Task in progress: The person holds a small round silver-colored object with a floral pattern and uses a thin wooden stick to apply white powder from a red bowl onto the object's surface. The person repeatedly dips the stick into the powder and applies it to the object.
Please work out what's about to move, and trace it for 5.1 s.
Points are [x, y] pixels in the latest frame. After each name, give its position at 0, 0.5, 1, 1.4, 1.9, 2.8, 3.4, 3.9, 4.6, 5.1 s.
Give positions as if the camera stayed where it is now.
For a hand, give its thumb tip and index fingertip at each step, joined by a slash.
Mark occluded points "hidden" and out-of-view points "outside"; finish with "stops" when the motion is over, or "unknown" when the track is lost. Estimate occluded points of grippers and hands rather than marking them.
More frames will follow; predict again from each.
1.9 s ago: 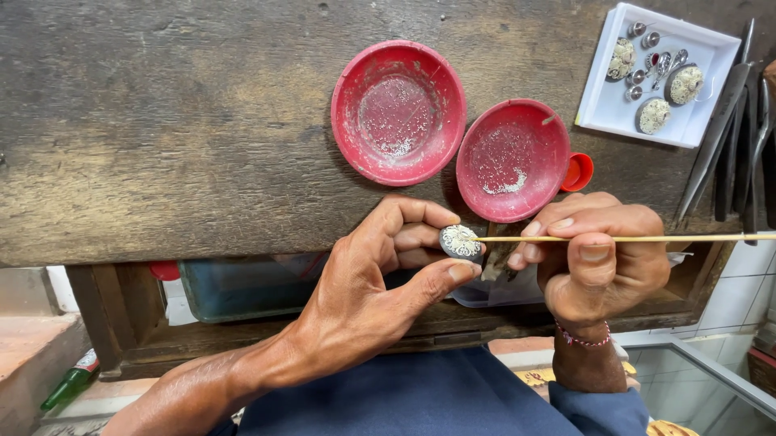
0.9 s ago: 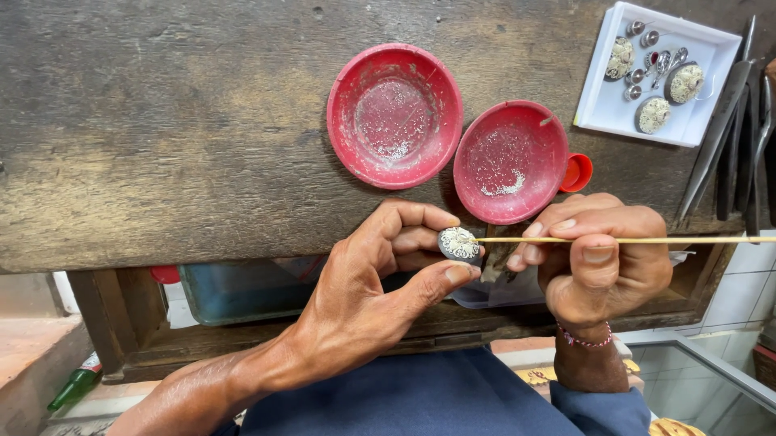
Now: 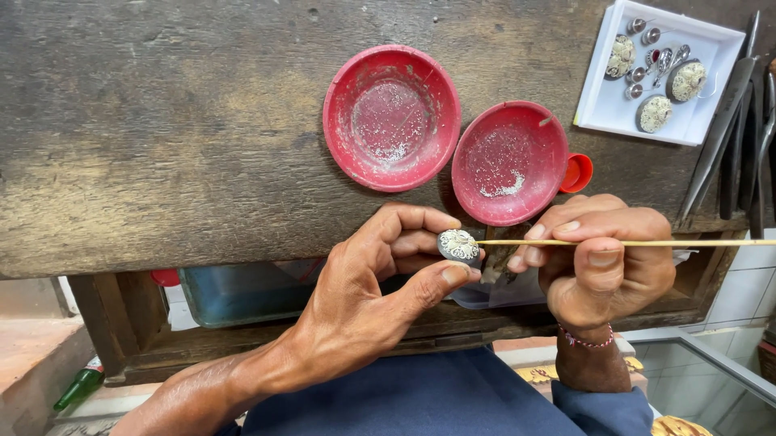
left hand: [458, 272]/[455, 230] [459, 274]/[454, 233] [460, 274]/[454, 232] [459, 274]/[454, 233] [466, 279]/[447, 236] [468, 282]/[444, 238] [469, 283]/[443, 238] [460, 271]/[458, 225] stops

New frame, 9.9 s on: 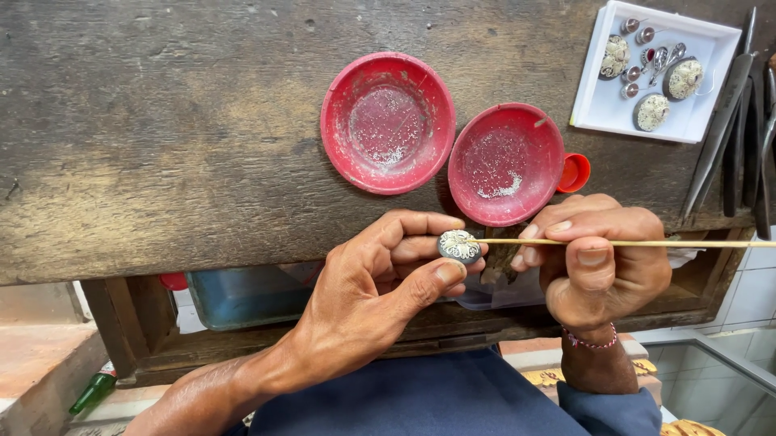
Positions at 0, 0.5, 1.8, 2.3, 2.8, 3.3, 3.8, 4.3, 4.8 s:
thin wooden stick: [626, 243] [627, 242] [629, 289] [641, 283] [665, 275] [681, 234] [745, 228] [742, 227] [739, 224]
left hand: [456, 271]/[463, 229] [457, 273]/[463, 230] [468, 270]/[470, 224] [466, 272]/[465, 228] [451, 271]/[468, 223] [452, 271]/[469, 222] [463, 284]/[467, 229] stops
right hand: [591, 237]/[567, 228] [596, 236]/[568, 226] [568, 245]/[558, 239] [591, 248]/[572, 236] [631, 247]/[622, 223] [659, 215]/[664, 197] [703, 202]/[683, 195] [671, 184]/[658, 182] [684, 189]/[666, 187]

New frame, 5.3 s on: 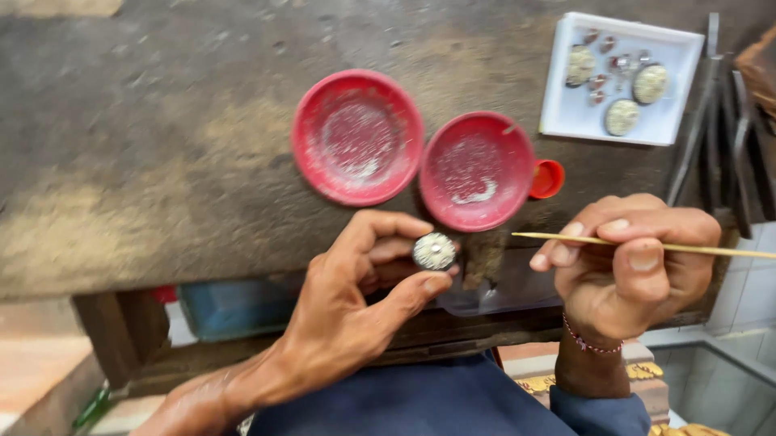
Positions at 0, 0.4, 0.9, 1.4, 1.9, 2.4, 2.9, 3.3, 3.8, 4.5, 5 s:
thin wooden stick: [646, 245] [596, 266] [588, 267] [591, 261] [595, 250] [594, 250] [597, 246] [596, 248] [594, 246] [637, 267] [545, 250]
left hand: [439, 284]/[428, 237] [444, 284]/[416, 241] [441, 286]/[413, 243] [438, 289]/[416, 244] [433, 291]/[432, 248] [429, 288]/[435, 244] [426, 289]/[440, 244] [428, 288]/[441, 243] [426, 289]/[440, 241] [432, 287]/[446, 241] [438, 288]/[447, 242]
right hand: [644, 239]/[619, 232] [555, 258]/[541, 246] [540, 257]/[524, 247] [542, 256]/[526, 246] [547, 246]/[534, 241] [548, 247]/[535, 242] [550, 248]/[540, 240] [549, 249]/[538, 243] [547, 246]/[531, 241] [589, 238]/[582, 215] [524, 226]/[510, 190]

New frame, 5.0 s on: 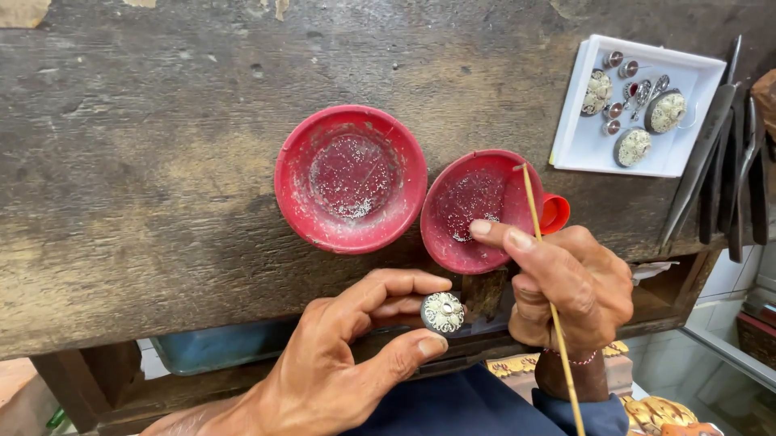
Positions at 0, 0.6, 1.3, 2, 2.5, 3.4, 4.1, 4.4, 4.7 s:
thin wooden stick: [554, 309] [621, 291] [639, 303] [634, 319] [544, 321] [579, 321] [614, 327] [634, 318] [644, 321]
left hand: [438, 342]/[446, 286] [440, 338]/[437, 279] [441, 335]/[434, 279] stops
right hand: [531, 280]/[516, 238] [593, 269]/[601, 236] [588, 278]/[578, 257] [585, 279]/[568, 245] [516, 285]/[501, 248] [547, 294]/[534, 250] [591, 313]/[577, 252] [582, 271]/[582, 244] [579, 277]/[579, 258]

